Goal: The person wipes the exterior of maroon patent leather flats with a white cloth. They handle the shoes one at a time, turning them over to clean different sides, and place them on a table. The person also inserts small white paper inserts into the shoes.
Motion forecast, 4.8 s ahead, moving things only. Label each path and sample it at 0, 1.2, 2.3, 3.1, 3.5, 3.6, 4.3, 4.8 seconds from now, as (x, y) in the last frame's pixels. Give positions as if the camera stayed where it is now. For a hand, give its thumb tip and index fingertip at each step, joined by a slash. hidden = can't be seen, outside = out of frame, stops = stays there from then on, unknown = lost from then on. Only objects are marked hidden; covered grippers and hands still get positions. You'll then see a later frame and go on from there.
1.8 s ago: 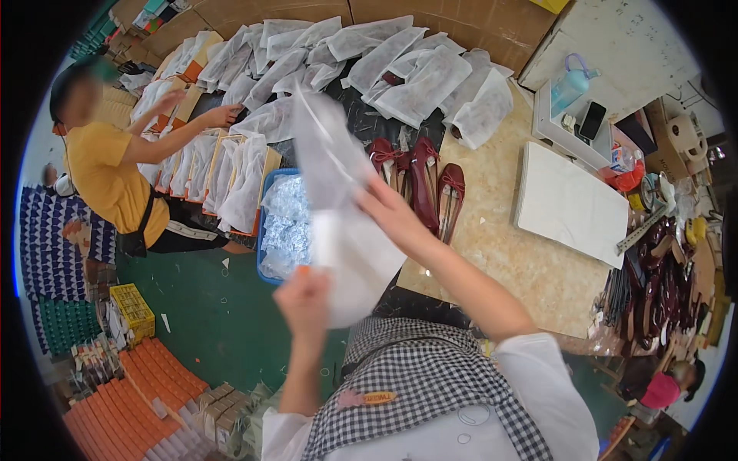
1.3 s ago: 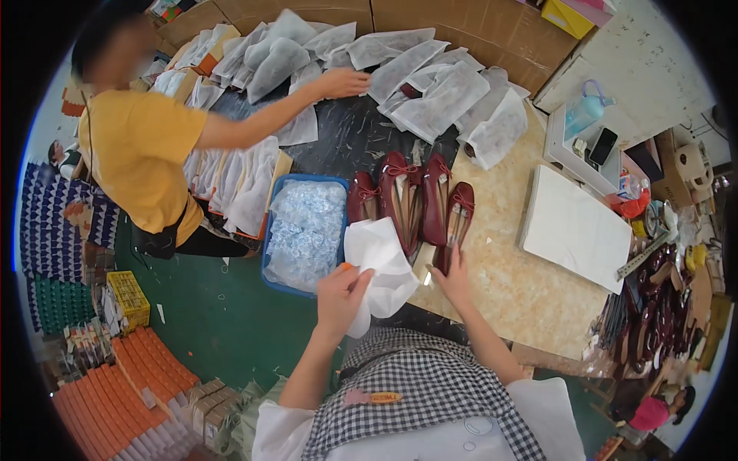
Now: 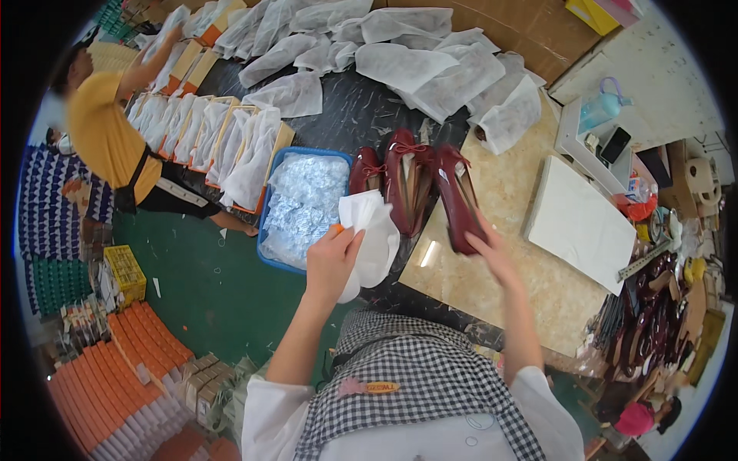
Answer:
stack of white fabric shoe bags: (369, 240) (336, 262) (359, 259) (323, 273) (327, 261) (330, 259) (371, 275) (364, 270)
maroon patent flat: (404, 181) (418, 231) hidden hidden hidden hidden hidden hidden
maroon patent flat: (424, 175) (424, 175) (435, 194) hidden hidden hidden hidden hidden
maroon patent flat: hidden (384, 174) (384, 174) (384, 174) (408, 179) (442, 202) (470, 255) (446, 176)
maroon patent flat: (366, 173) (366, 173) (366, 173) (366, 173) (366, 173) (366, 173) (366, 173) (374, 186)
left hand: (360, 233)/(351, 239) (332, 246)/(326, 257) (347, 251)/(340, 255) (296, 261)/(296, 277) (332, 265)/(324, 278) (339, 266)/(333, 277) (373, 266)/(363, 272) (346, 284)/(343, 296)
right hand: (468, 241)/(475, 213) (452, 265)/(443, 243) (440, 229)/(450, 203) (376, 242)/(372, 242) (419, 221)/(433, 206) (449, 242)/(459, 226) (473, 274)/(475, 248) (392, 242)/(385, 226)

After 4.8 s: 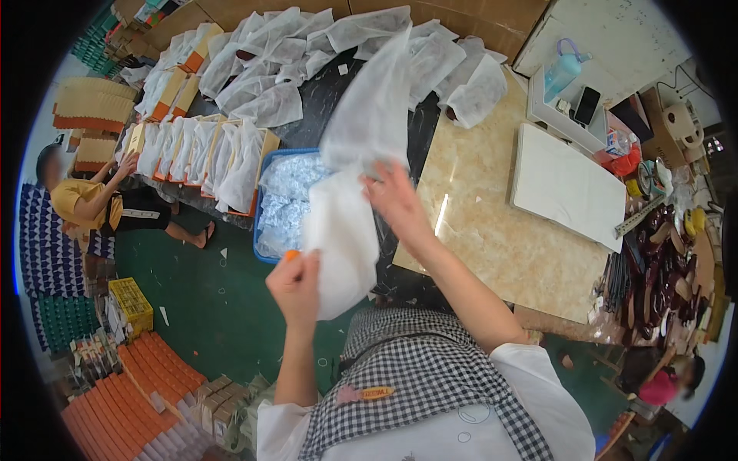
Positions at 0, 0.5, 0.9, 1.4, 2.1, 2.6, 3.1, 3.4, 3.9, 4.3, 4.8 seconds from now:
stack of white fabric shoe bags: (343, 244) (326, 287) (321, 267) (289, 280) (325, 291) (362, 262) (358, 255) (319, 257) (376, 238) hidden hidden
maroon patent flat: (352, 186) (359, 190) (386, 232) (248, 98) hidden hidden hidden hidden hidden hidden hidden
maroon patent flat: (334, 181) (334, 181) (334, 181) (334, 181) (368, 197) (422, 225) (381, 118) hidden hidden hidden hidden
white fabric shoe bag: (371, 109) (364, 44) (364, 44) (364, 44) (364, 44) (364, 44) hidden hidden hidden hidden hidden
white fabric shoe bag: hidden hidden hidden (252, 92) (261, 56) (261, 56) hidden hidden hidden hidden hidden
left hand: (327, 259)/(326, 273) (300, 286)/(298, 299) (310, 255)/(307, 263) (256, 279)/(266, 294) (304, 285)/(302, 290) (353, 248)/(345, 257) (307, 260)/(311, 258) (248, 228)/(246, 219) (370, 192)/(346, 195) (498, 188)/(492, 187) (540, 271)/(537, 270)
right hand: (365, 215)/(359, 204) (355, 225)/(366, 204) (445, 267)/(429, 250) (287, 266)/(280, 253) (381, 218)/(382, 201) (452, 261)/(449, 238) (373, 222)/(367, 204) (446, 282)/(443, 272) (509, 343)/(509, 336) (538, 347)/(538, 346) (510, 333)/(511, 331)

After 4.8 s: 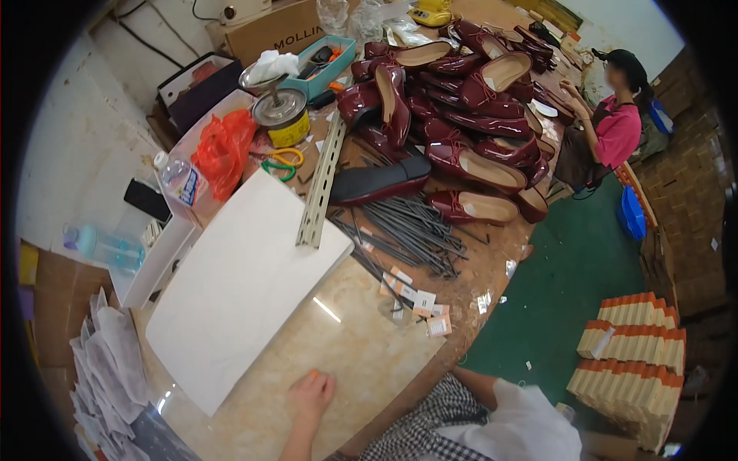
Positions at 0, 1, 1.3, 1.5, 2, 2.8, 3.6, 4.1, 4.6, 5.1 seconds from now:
maroon patent flat: (473, 207) (491, 216) (437, 362) (313, 409) (308, 414) (292, 443) stops
maroon patent flat: (475, 166) (489, 183) (423, 312) (328, 381) (309, 417) stops
maroon patent flat: (496, 78) (496, 78) (496, 78) (496, 82) (399, 337) (357, 356) (357, 356) (346, 347) (344, 368) (344, 368)
white stuffing paper: hidden hidden hidden hidden (226, 322) (214, 319) (380, 347) (334, 365) (331, 352) (331, 352)
white stuffing paper: hidden hidden hidden hidden hidden hidden (231, 312) (231, 312) (225, 306) (394, 419)
left hand: (330, 378)/(324, 385) (475, 278)/(462, 257) (390, 358)/(366, 339) (314, 414)/(285, 407) (301, 419)/(287, 413) (227, 308)/(211, 297) (361, 366)/(349, 347) (420, 380)/(387, 371) (225, 320)/(200, 306) (379, 423)/(366, 413)
right hand: (431, 367)/(435, 356) (497, 230)/(497, 222) (487, 330)/(461, 326) (492, 103)/(491, 98) (384, 332)/(378, 315) (398, 342)/(386, 322) (389, 360)/(369, 325) (352, 348)/(332, 332) (372, 348)/(360, 326) (373, 397)/(352, 372)

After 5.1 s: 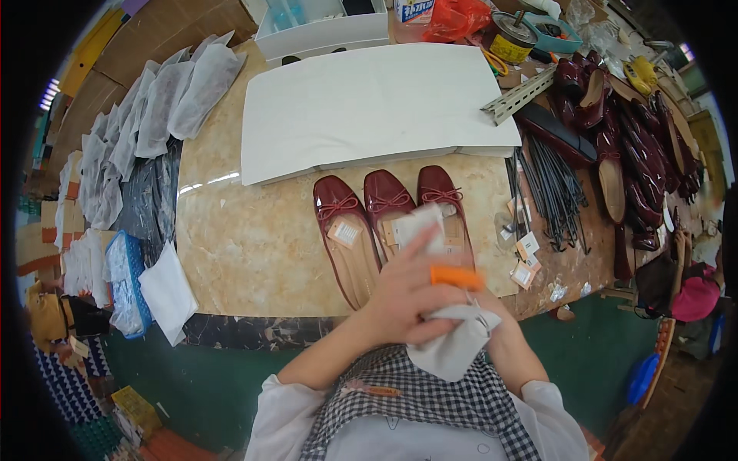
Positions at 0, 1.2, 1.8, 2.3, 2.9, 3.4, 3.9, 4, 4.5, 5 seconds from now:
maroon patent flat: (347, 239) (347, 239) (347, 239) (339, 242) (347, 240) (347, 245) (337, 237) (337, 222) (338, 231) (280, 251)
white stuffing paper: (447, 317) (396, 218) stops
white stuffing paper: (375, 109) (375, 109) (440, 306) (391, 202) (343, 225) (336, 218) (333, 199) (334, 183) (333, 191) hidden
dark plastic shoe support stick: hidden hidden hidden hidden hidden (557, 201) (569, 165) (453, 255) (351, 221) (278, 258)
left hand: (442, 304)/(450, 279) (427, 223)/(397, 208) (429, 291)/(434, 270) (372, 250)/(361, 230) (414, 303)/(383, 270) (330, 264)/(321, 242) (292, 255)/(348, 242) (293, 249)/(345, 228) (307, 268)/(337, 229) (292, 263)/(283, 251)
right hand: (446, 279)/(437, 246) (417, 221)/(418, 188) (445, 260)/(423, 247) (385, 219)/(382, 200) (353, 221)/(356, 190) (549, 204)/(557, 202) (565, 201)/(573, 195) (457, 257)/(456, 234) (377, 249)/(372, 223) (539, 204)/(543, 201)

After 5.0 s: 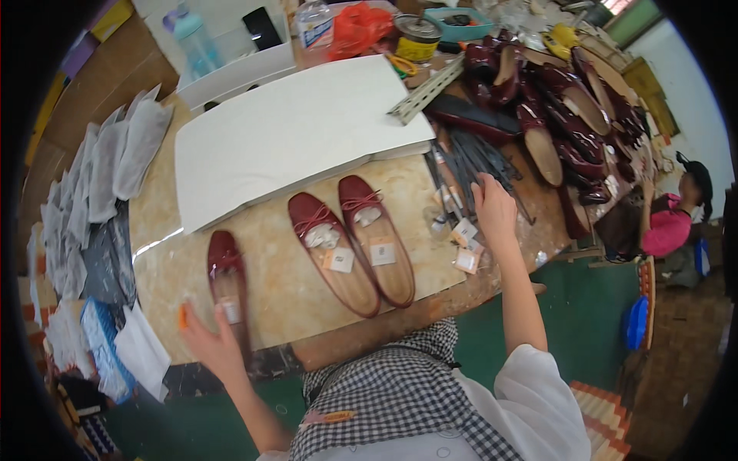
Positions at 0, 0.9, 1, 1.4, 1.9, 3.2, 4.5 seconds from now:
maroon patent flat: (333, 254) (285, 252) (282, 248) (282, 253) (295, 273) (125, 261) (125, 261)
maroon patent flat: (376, 240) (376, 240) (376, 240) (376, 240) (376, 240) (283, 260) (127, 251)
white stuffing paper: (367, 216) (367, 216) (367, 216) (367, 216) (367, 216) (276, 229) hidden
white stuffing paper: (322, 235) (273, 228) (269, 224) (266, 233) (290, 243) hidden hidden
dark plastic shoe support stick: (228, 297) (213, 310) (213, 310) (213, 310) (213, 310) (213, 310) hidden
dark plastic shoe support stick: (482, 179) (413, 240) (314, 253) (287, 257) (301, 280) (252, 310) hidden
left hand: (241, 299)/(233, 290) (263, 273)/(306, 256) (258, 274)/(294, 252) (267, 284)/(280, 255) (282, 297)/(289, 281) (273, 288)/(283, 253) (123, 269)/(113, 260)
right hand: (466, 189)/(470, 186) (414, 249)/(410, 235) (371, 286)/(358, 261) (325, 289)/(316, 263) (377, 262)/(373, 248) (343, 288)/(328, 268) (538, 185)/(537, 173)

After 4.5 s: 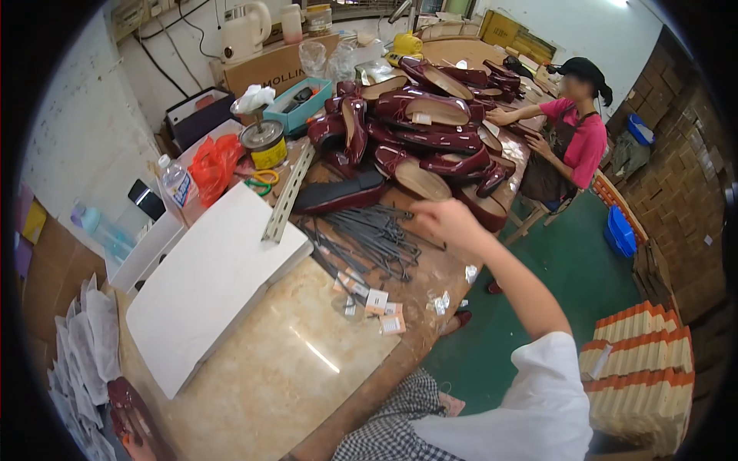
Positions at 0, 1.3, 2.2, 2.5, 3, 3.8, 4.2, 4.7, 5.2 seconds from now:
maroon patent flat: hidden (287, 200) outside (214, 428) (270, 402) (226, 414) stops
maroon patent flat: hidden (429, 182) (290, 362) stops
maroon patent flat: hidden (470, 168) (317, 318) (333, 345) (316, 346) (283, 331) (283, 331) (305, 335) (309, 340)
white stuffing paper: hidden hidden hidden hidden (201, 298) (319, 361) (316, 367) (297, 337) (294, 329)
left hand: (141, 436)/(129, 431) (238, 193)/(267, 182) outside (191, 448)/(199, 423) (275, 427)/(265, 418) (333, 398)/(326, 384) (300, 352)/(290, 330) (386, 378)/(351, 368) (204, 297)/(187, 283)
right hand: (425, 217)/(419, 206) (476, 190)/(463, 184) (348, 326)/(339, 314) (364, 352)/(354, 326) (352, 352)/(336, 333) (339, 363)/(327, 346) (332, 371)/(317, 336) (310, 339)/(292, 316) (334, 333)/(321, 312)

